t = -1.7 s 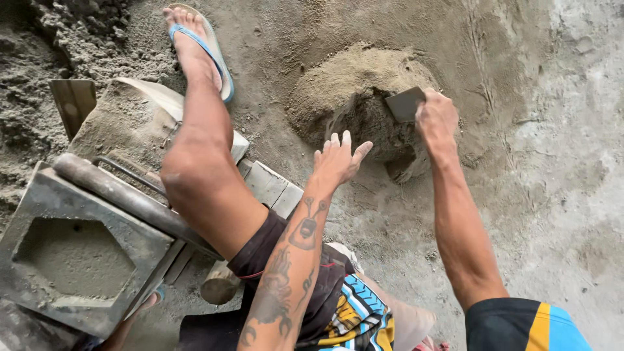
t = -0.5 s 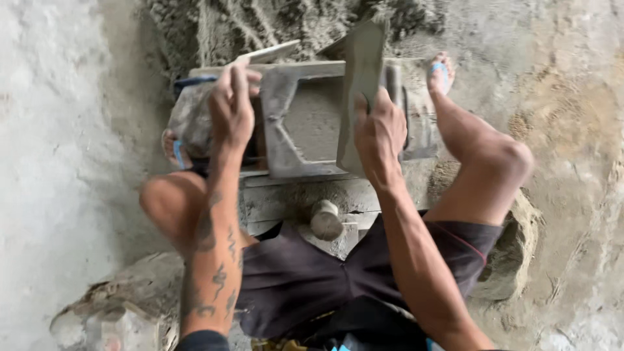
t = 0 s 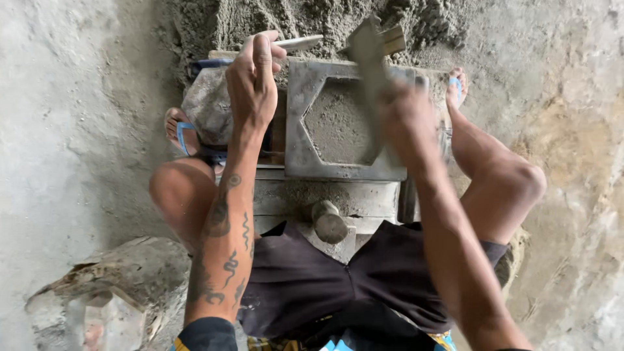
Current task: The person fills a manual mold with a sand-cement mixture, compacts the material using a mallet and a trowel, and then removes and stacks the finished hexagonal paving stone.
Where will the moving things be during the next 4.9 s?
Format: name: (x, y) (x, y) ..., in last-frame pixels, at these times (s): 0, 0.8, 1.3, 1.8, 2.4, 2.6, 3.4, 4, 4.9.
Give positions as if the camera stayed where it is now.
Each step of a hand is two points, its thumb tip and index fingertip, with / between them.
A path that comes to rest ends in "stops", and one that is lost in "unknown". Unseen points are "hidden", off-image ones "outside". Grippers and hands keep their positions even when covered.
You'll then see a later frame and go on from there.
rectangular metal scraper plate: (375, 88) (308, 142) (299, 115) (577, 182) (452, 264) (444, 265) (438, 266) (589, 240) (395, 120)
left hand: (262, 45)/(280, 37) (223, 46)/(257, 32) (217, 44)/(259, 34) (549, 130)/(532, 114) (542, 246)/(514, 222) (530, 243)/(498, 223) (528, 251)/(495, 233) outside (323, 103)/(315, 74)
right hand: (385, 95)/(381, 107) (328, 138)/(316, 151) (337, 113)/(336, 130) (598, 172)/(612, 198) (448, 264)/(442, 262) (440, 268)/(434, 268) (434, 266)/(432, 263) (581, 249)/(582, 247) (385, 143)/(386, 129)

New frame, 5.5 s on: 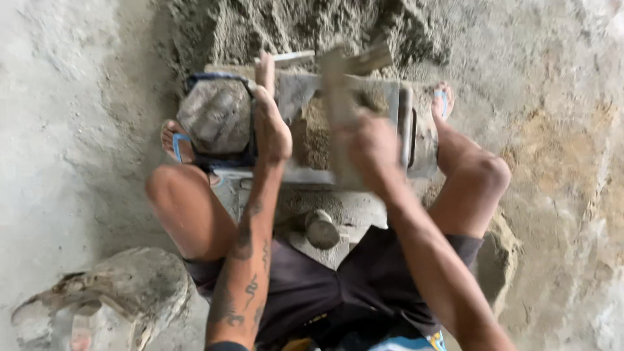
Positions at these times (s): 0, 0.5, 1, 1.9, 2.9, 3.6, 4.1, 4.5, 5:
rectangular metal scraper plate: (341, 117) (351, 131) (415, 154) (358, 144) (388, 138) (310, 130) (405, 142) (383, 121) (410, 145)
left hand: (259, 95)/(265, 58) (289, 101)/(291, 65) (309, 104)/(303, 63) (271, 87)/(263, 46) (316, 114)/(310, 84) (248, 107)/(246, 68) (316, 116)/(309, 86) (301, 107)/(299, 82) (343, 177)/(342, 172)
right hand: (350, 127)/(348, 131) (347, 132)/(372, 153) (417, 151)/(416, 161) (399, 133)/(398, 151) (390, 144)/(395, 156) (330, 134)/(333, 151) (409, 147)/(408, 159) (385, 128)/(384, 147) (416, 153)/(422, 171)

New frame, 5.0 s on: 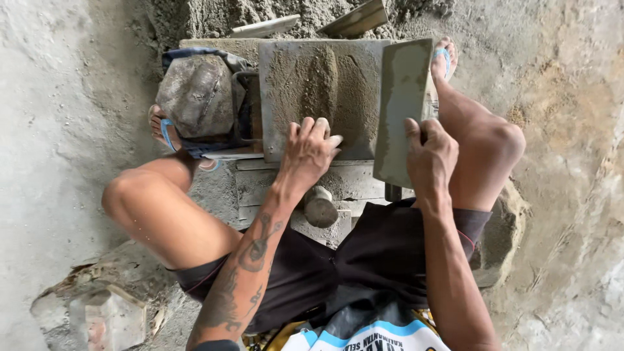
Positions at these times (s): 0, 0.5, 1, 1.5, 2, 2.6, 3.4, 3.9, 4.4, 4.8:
rectangular metal scraper plate: (403, 112) (387, 119) (390, 117) (347, 47) (292, 108) (403, 68) (335, 98) (299, 96) (355, 82) (364, 95)
left hand: (334, 151)/(333, 147) (337, 146)/(332, 146) (341, 125)/(330, 129) (297, 93)/(297, 82) (228, 67)/(233, 50) (270, 70)/(273, 58) (270, 70)/(269, 59) (261, 71)/(261, 58) (289, 76)/(285, 54) (302, 88)/(289, 55)
right hand: (410, 120)/(417, 140) (397, 128)/(402, 143) (400, 124)/(406, 142) (372, 73)/(370, 72) (318, 122)/(311, 122) (414, 74)/(403, 81) (352, 104)/(356, 115) (326, 111)/(318, 119) (376, 88)/(376, 104) (375, 99)/(372, 119)

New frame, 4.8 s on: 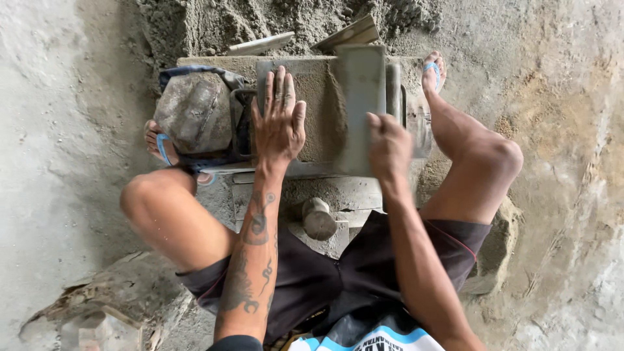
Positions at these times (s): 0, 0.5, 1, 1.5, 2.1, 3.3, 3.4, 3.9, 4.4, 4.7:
rectangular metal scraper plate: (361, 109) (294, 98) (496, 101) (525, 271) (543, 229) (514, 233) stops
left hand: (302, 104)/(289, 72) (294, 101)/(279, 70) (529, 140)/(510, 73) (542, 203)/(506, 179) (569, 215)/(533, 190) (280, 105)/(249, 85) (260, 96)/(242, 72) (279, 118)/(256, 88) (283, 96)/(257, 59) (287, 95)/(280, 54)
right hand: (373, 114)/(370, 133) (315, 128)/(312, 139) (496, 147)/(486, 144) (551, 283)/(545, 289) (566, 231)/(565, 233) (432, 120)/(401, 96) (426, 123)/(399, 98) (358, 108)/(387, 85) (372, 99)/(390, 56) (346, 96)/(353, 51)

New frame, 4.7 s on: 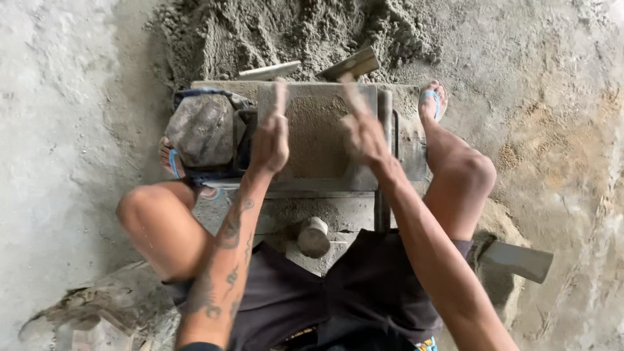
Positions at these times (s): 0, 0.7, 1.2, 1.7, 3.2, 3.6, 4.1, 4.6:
hexagonal press plate with handle: (202, 132) (202, 132) (202, 132) (202, 132) (203, 127) (200, 121) (253, 102) (323, 133)
left hand: (284, 115)/(280, 79) (285, 104)/(285, 72) (270, 106)/(262, 76) (282, 116)/(269, 80) (220, 134)/(187, 125) (212, 131)/(184, 118) (249, 112)/(238, 88) (318, 145)/(319, 118)
right hand: (341, 117)/(348, 77) (346, 90)/(327, 64) (368, 95)/(381, 64) (385, 101)/(391, 76) (230, 121)/(219, 108) (220, 120)/(205, 108) (266, 118)/(256, 83) (340, 147)/(340, 122)

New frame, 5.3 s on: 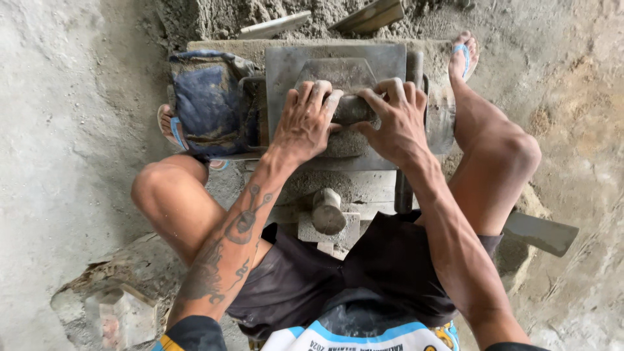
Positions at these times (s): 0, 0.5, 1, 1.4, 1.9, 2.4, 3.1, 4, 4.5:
hexagonal press plate with handle: (341, 107) (338, 113) (327, 116) stops
long cylindrical mallet rod: (409, 132) (409, 132) (412, 140) (340, 144) (378, 73) (366, 102) (379, 137) (356, 149) (345, 146)
left hand: (337, 123)/(336, 96) (339, 127)/(337, 94) (288, 103)/(229, 94) (284, 103)/(226, 94) (284, 113)/(229, 89) (282, 113)/(225, 86) (286, 111)/(227, 87) (286, 114)/(226, 93) (282, 103)/(220, 91)
right hand: (357, 129)/(361, 96) (351, 132)/(354, 99) (412, 140)/(402, 169) (344, 145)/(343, 185) (381, 105)/(367, 150) (370, 155)/(355, 210) (381, 160)/(372, 200) (365, 128)/(352, 176) (347, 151)/(341, 185)

